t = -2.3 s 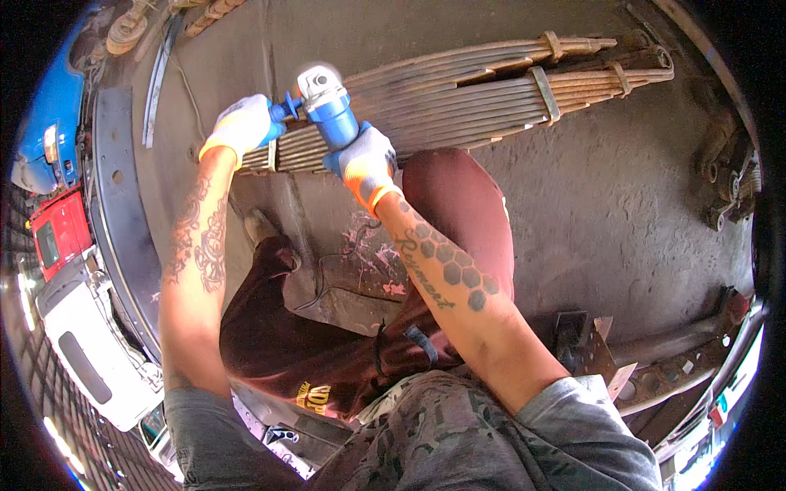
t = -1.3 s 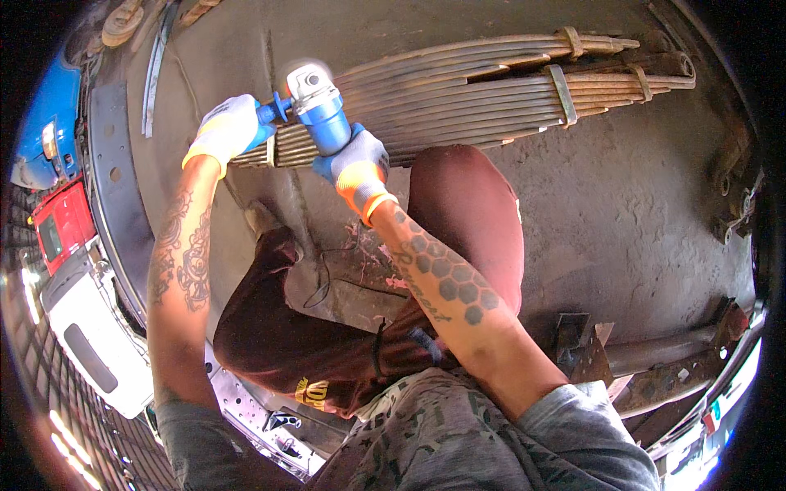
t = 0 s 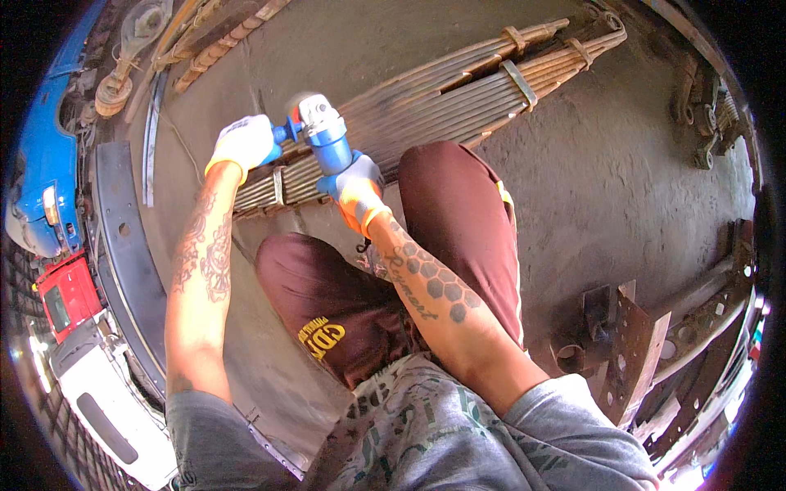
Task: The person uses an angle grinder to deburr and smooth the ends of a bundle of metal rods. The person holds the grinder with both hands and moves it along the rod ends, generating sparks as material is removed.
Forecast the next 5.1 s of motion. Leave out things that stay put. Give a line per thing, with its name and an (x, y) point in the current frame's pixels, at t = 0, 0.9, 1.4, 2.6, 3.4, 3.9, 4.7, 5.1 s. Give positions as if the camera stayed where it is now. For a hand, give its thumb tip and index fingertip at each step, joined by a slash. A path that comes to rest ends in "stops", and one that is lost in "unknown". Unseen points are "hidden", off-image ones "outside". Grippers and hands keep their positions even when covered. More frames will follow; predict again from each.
blue angle grinder: (325, 135) (381, 122) (373, 117) (377, 114) (311, 148) (350, 125) (350, 133) (320, 151)
left hand: (270, 148)/(262, 142) (313, 101)/(309, 96) (305, 105)/(300, 100) (311, 95)/(304, 89) (255, 158)/(249, 152) (284, 117)/(279, 113) (286, 141)/(279, 135) (260, 159)/(253, 152)
right hand: (322, 183)/(338, 166) (354, 155)/(367, 149) (353, 158)/(370, 146) (349, 150)/(369, 139) (304, 194)/(319, 179) (337, 166)/(349, 154) (342, 174)/(358, 164) (311, 194)/(328, 178)

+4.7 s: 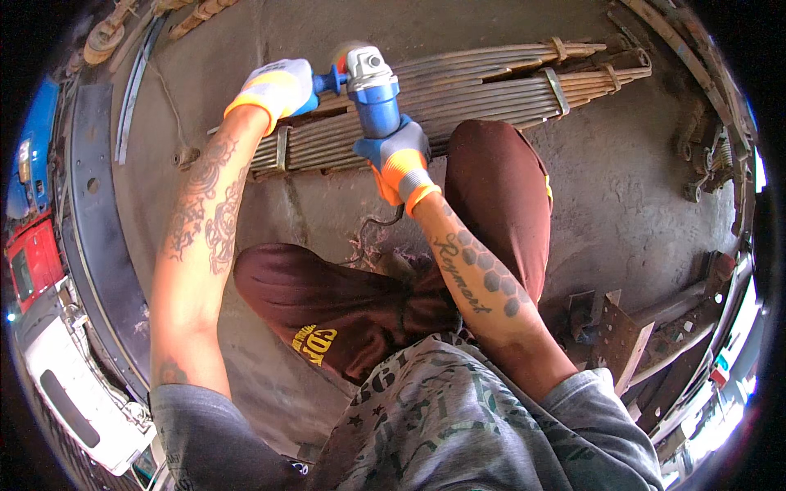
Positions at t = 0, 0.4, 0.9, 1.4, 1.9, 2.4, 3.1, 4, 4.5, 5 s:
blue angle grinder: (375, 99) (337, 113) (366, 105) (407, 106) (345, 123) (367, 127) (343, 111) (355, 102) (303, 120) (283, 128)
left hand: (303, 96)/(293, 88) (270, 110)/(261, 103) (297, 77)/(291, 72) (348, 62)/(339, 57) (280, 96)/(278, 88) (309, 80)/(307, 78) (279, 88)/(274, 83) (291, 76)/(287, 73) (244, 115)/(239, 111) (227, 128)/(224, 123)
right hand: (358, 142)/(375, 134) (321, 159)/(339, 144) (338, 148)/(352, 138) (364, 137)/(377, 137) (317, 159)/(333, 154) (323, 155)/(340, 150) (314, 152)/(334, 141) (325, 140)/(347, 130) (285, 162)/(302, 149) (271, 168)/(285, 160)

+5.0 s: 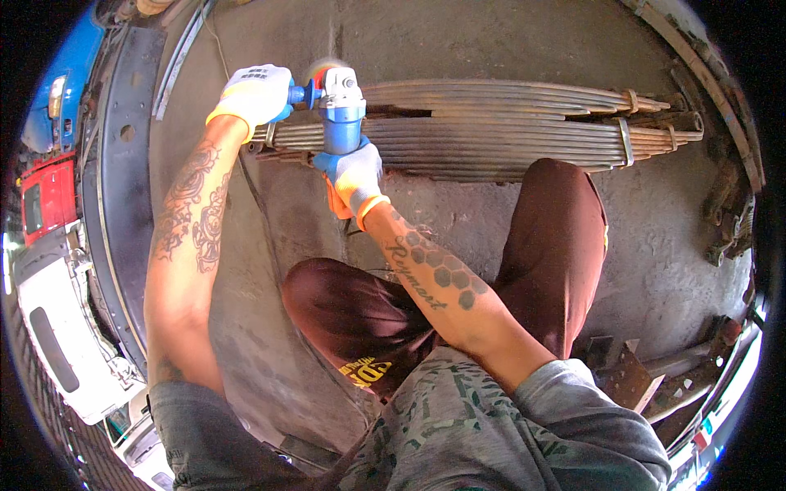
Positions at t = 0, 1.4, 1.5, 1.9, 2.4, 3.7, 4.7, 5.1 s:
blue angle grinder: (341, 117) (331, 117) (331, 118) (335, 120) (340, 120) (274, 208) (405, 81) (425, 78)
left hand: (279, 103)/(275, 97) (277, 101)/(268, 95) (277, 100)/(267, 96) (273, 104)/(269, 97) (275, 99)/(273, 94) (215, 315)/(214, 308) (366, 119)/(364, 127) (394, 127)/(393, 131)
right hand: (320, 157)/(336, 152) (314, 157)/(331, 146) (313, 159)/(332, 148) (312, 159)/(331, 149) (312, 157)/(331, 150) (329, 295)/(348, 218) (447, 115)/(441, 109) (472, 107)/(462, 99)

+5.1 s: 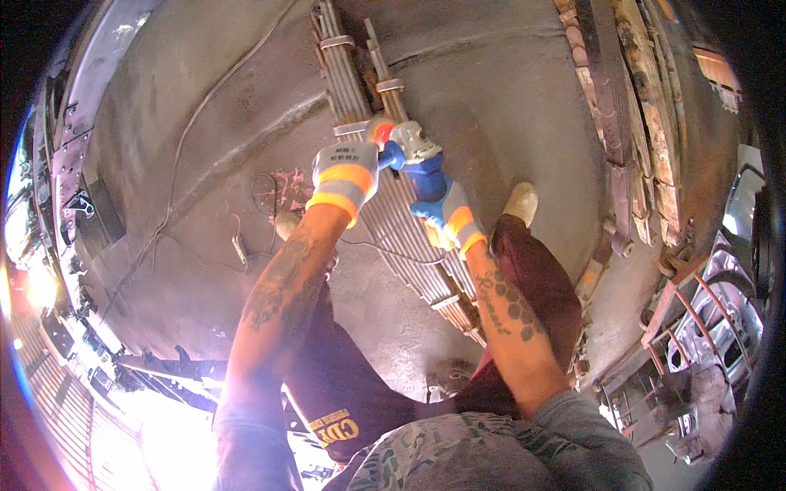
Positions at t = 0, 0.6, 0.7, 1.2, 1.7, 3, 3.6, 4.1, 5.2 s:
blue angle grinder: (421, 164) (412, 161) (415, 158) (425, 154) (408, 160) (398, 140) (417, 115) (411, 125) (418, 168)
left hand: (365, 170)/(364, 163) (358, 158)/(356, 156) (358, 155)/(357, 154) (368, 142)/(366, 142) (352, 154)/(351, 155) (338, 134)/(340, 130) (363, 96)/(358, 95) (365, 103)/(356, 98) (371, 143)/(367, 138)
right hand: (411, 205)/(418, 190) (400, 203)/(409, 185) (401, 202)/(410, 186) (407, 196)/(416, 179) (395, 202)/(402, 186) (385, 181)/(399, 165) (399, 158)/(402, 153) (393, 163)/(401, 159) (398, 210)/(406, 209)

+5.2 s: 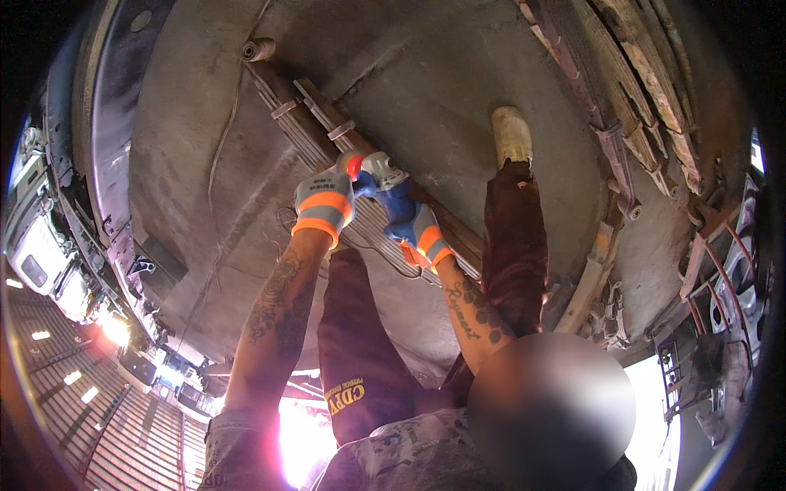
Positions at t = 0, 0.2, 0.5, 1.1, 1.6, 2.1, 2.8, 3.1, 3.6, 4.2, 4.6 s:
blue angle grinder: (391, 193) (395, 168) (387, 152) (386, 151) (381, 145) (386, 142) (374, 186) (370, 223) (356, 169) (362, 173) (357, 162)
left hand: (338, 194)/(338, 187) (344, 165)/(343, 161) (338, 145)/(334, 141) (342, 146)/(336, 138) (336, 140)/(329, 135) (340, 133)/(334, 127) (311, 206)/(321, 188) (315, 241)/(319, 235) (306, 178)/(306, 173) (309, 188)/(312, 182) (307, 182)/(311, 177)
right hand: (384, 229)/(395, 222) (385, 203)/(393, 197) (381, 192)/(375, 166) (381, 191)/(386, 178) (380, 184)/(388, 176) (379, 183)/(381, 164) (375, 229)/(381, 209) (371, 254)/(384, 224) (352, 199)/(363, 176) (361, 198)/(371, 176) (359, 191)/(370, 168)

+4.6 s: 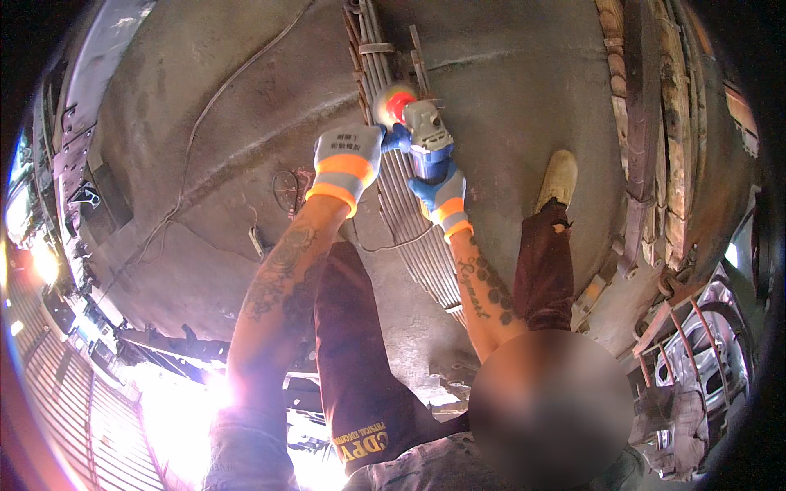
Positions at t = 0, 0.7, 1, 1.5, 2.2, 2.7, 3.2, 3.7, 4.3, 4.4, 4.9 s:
blue angle grinder: (429, 146) (427, 156) (431, 151) (438, 141) (446, 115) (463, 115) (426, 99) (432, 96) (428, 94) stops
left hand: (368, 144)/(371, 140) (369, 159)/(372, 153) (368, 159)/(372, 151) (379, 139)/(378, 138) (386, 118)/(385, 114) (407, 113)/(405, 108) (382, 75)/(376, 70) (390, 67)/(382, 59) (383, 66)/(373, 63) stops
right hand: (409, 179)/(426, 159) (410, 189)/(427, 165) (416, 184)/(433, 164) (421, 171)/(435, 150) (426, 160)/(438, 132) (442, 156)/(453, 133) (400, 136)/(407, 129) (412, 135)/(413, 90) (407, 122)/(414, 110) (403, 130)/(407, 122) (408, 133)/(403, 91)

